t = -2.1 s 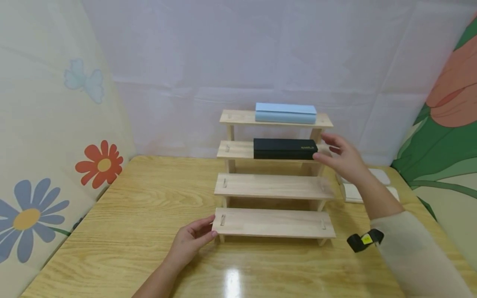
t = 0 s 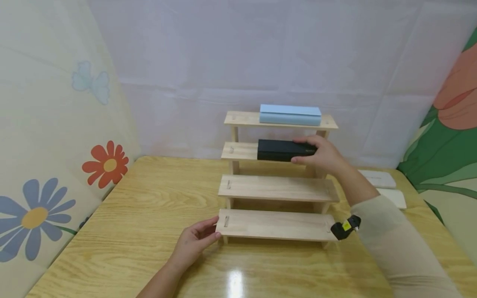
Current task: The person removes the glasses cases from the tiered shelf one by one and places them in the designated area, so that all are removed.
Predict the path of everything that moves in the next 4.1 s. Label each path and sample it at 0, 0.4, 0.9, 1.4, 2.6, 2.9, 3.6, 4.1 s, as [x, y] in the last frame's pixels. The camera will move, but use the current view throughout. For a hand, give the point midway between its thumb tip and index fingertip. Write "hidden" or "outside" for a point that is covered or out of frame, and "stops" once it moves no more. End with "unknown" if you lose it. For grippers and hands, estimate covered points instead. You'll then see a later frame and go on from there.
black glasses case: hidden [293, 150] [311, 149] [324, 148] [368, 148] [379, 152] [397, 169] [395, 187]

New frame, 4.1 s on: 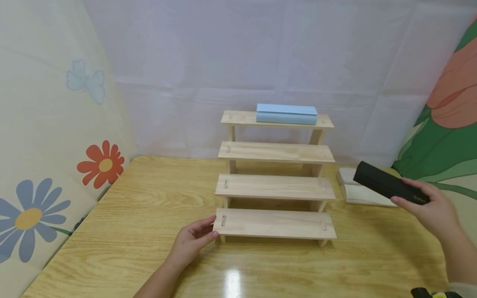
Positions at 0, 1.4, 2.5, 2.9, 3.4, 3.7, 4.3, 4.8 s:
black glasses case: [390, 185] [377, 217] [374, 221] [374, 220] [378, 220] [380, 218] [379, 215] [378, 213]
right hand: [378, 186] [365, 217] [361, 221] [362, 221] [371, 218] [376, 216] [382, 214] [383, 211]

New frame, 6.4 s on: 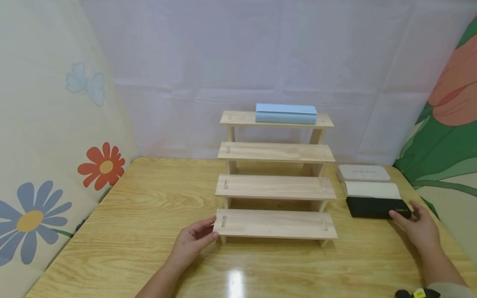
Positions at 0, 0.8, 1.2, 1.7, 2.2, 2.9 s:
right hand: [384, 202] [371, 168] [364, 159] [350, 143] [333, 125] unknown

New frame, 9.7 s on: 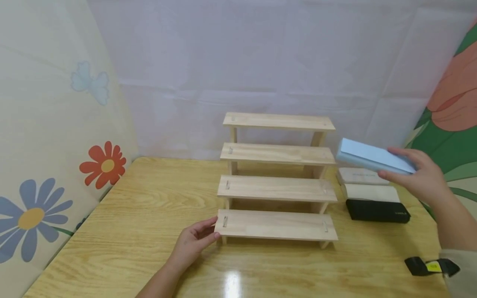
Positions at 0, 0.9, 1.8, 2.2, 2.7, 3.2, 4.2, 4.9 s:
light blue glasses case: [376, 157] [387, 188] [390, 220] [390, 232] [391, 238] [389, 240] [385, 241] [388, 237]
right hand: [365, 158] [376, 189] [380, 220] [380, 230] [381, 235] [379, 237] [374, 237] [382, 233]

